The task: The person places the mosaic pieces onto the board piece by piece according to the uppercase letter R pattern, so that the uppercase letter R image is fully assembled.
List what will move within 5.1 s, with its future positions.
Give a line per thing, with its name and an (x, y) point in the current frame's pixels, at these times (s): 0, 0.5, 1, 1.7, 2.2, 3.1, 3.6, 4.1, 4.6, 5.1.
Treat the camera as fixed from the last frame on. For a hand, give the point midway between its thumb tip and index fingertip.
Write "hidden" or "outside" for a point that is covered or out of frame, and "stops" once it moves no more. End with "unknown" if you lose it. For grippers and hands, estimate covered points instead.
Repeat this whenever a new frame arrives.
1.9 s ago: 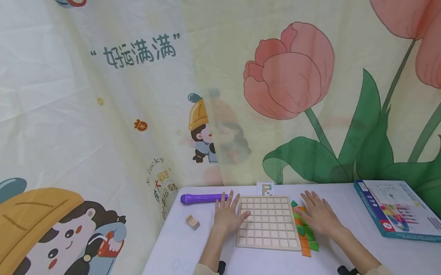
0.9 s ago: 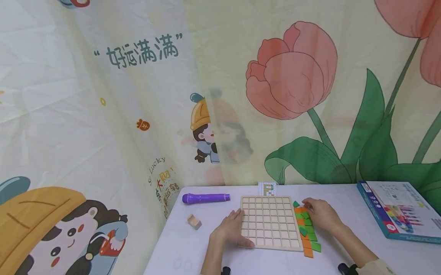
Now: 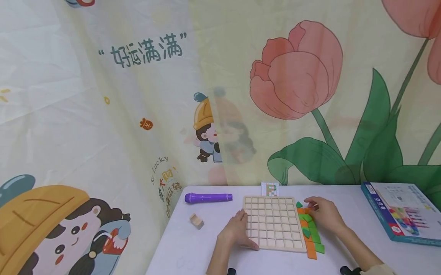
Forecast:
orange square tile: (307, 211) (302, 210) (293, 207) (279, 208) (268, 207) (260, 206) stops
right hand: (307, 208) (304, 205) (295, 202) (280, 203) (269, 201) (261, 202) (262, 203) (273, 200) (287, 203) (303, 212)

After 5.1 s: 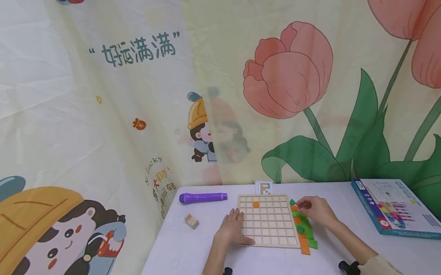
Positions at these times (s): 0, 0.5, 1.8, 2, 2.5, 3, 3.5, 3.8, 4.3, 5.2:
light green square tile: (302, 215) (302, 213) (295, 209) (291, 208) (280, 204) (269, 203) (263, 203) stops
right hand: (297, 209) (298, 215) (295, 205) (291, 204) (280, 199) (269, 198) (263, 199) (263, 201) (265, 200) (282, 198)

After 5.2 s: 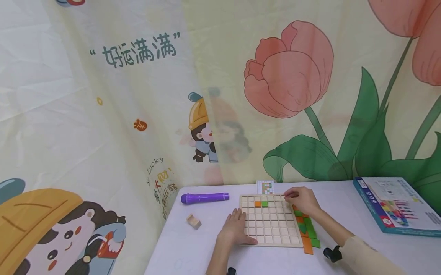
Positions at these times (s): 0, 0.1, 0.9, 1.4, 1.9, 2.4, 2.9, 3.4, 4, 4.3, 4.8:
orange square tile: hidden hidden (296, 208) (297, 208) (293, 205) (283, 203) (274, 202) stops
right hand: (284, 198) (287, 199) (296, 207) (297, 207) (293, 202) (282, 199) (273, 197) (271, 199) (276, 194) (286, 193) (295, 202)

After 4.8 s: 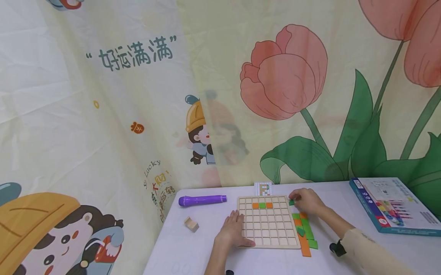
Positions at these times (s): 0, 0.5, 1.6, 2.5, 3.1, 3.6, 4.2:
dark green quarter-circle tile: (291, 202) (293, 203) (281, 202) (275, 205) stops
right hand: (292, 202) (294, 203) (282, 199) (275, 203) (279, 201) (285, 200) (292, 204)

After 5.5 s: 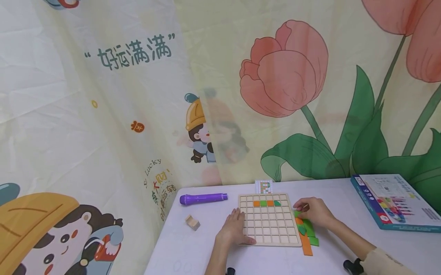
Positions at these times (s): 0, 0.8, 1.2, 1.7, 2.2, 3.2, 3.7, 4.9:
light green square tile: (297, 213) (287, 209) (281, 208) stops
right hand: (296, 213) (286, 205) (280, 205) (278, 206) (278, 205) (298, 208) (300, 221) (297, 226)

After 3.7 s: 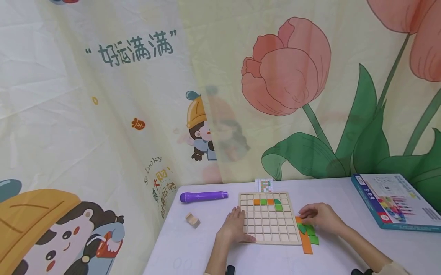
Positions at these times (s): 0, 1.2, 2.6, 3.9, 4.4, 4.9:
dark green quarter-circle tile: (302, 228) (300, 223) (290, 211) (283, 211) (279, 215) (280, 214)
right hand: (300, 219) (297, 224) (287, 211) (279, 210) stops

